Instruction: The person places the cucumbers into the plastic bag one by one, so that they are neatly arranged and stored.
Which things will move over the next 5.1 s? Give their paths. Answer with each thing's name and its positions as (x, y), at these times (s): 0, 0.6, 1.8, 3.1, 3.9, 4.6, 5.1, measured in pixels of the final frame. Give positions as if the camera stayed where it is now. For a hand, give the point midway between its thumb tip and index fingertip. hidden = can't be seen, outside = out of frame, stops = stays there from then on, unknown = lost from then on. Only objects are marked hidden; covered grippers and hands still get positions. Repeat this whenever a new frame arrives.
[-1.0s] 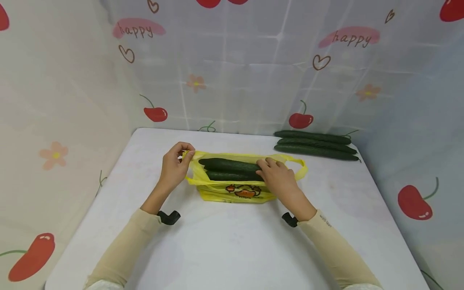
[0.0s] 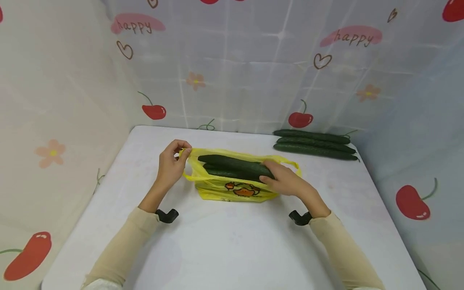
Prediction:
dark green cucumber: (315, 151) (315, 151) (315, 151) (314, 156) (316, 160) (316, 158) (320, 154)
right hand: (262, 171) (262, 166) (300, 151) (336, 157) (334, 163) (339, 163) (343, 161)

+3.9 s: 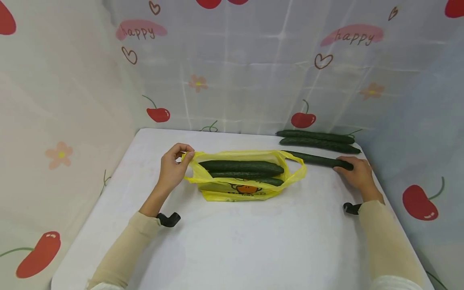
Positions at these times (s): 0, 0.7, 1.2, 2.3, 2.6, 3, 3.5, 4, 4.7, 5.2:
dark green cucumber: (319, 160) (319, 158) (323, 154) (282, 158) (272, 165) (256, 168) (248, 171) (243, 172) (246, 174) (246, 174)
right hand: (338, 163) (342, 163) (347, 161) (312, 162) (300, 165) (284, 166) (266, 170) (257, 170) (268, 175) (275, 177)

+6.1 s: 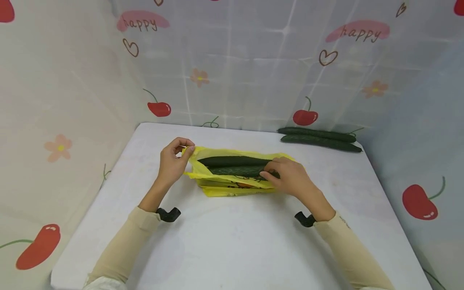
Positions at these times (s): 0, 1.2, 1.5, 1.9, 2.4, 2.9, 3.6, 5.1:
dark green cucumber: (321, 142) (321, 142) (321, 142) (320, 141) (319, 150) (318, 153) (302, 155) (240, 164)
right hand: (265, 176) (332, 150) (340, 149) (340, 147) (338, 152) (338, 156) (326, 160) (256, 167)

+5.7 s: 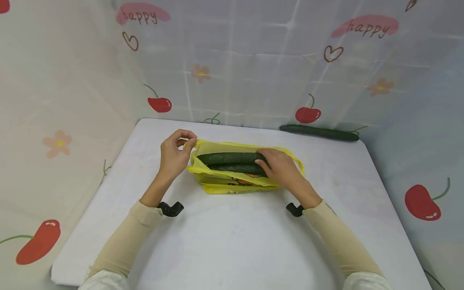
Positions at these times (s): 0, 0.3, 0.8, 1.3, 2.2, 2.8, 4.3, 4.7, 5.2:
dark green cucumber: (320, 132) (320, 132) (320, 132) (320, 132) (320, 132) (320, 132) (317, 133) (317, 138) (315, 142)
right hand: (259, 157) (263, 153) (267, 155) (269, 151) (261, 155) (274, 153) (334, 138) (333, 138) (330, 143)

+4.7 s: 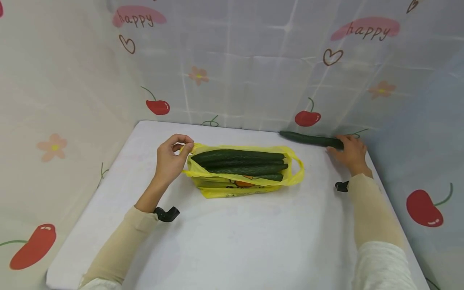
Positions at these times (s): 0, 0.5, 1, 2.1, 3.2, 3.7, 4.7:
dark green cucumber: (317, 141) (315, 145) (315, 146) (312, 141) (283, 154) (256, 158) (239, 166)
right hand: (333, 141) (330, 146) (330, 147) (332, 147) (306, 158) (283, 160) (253, 165)

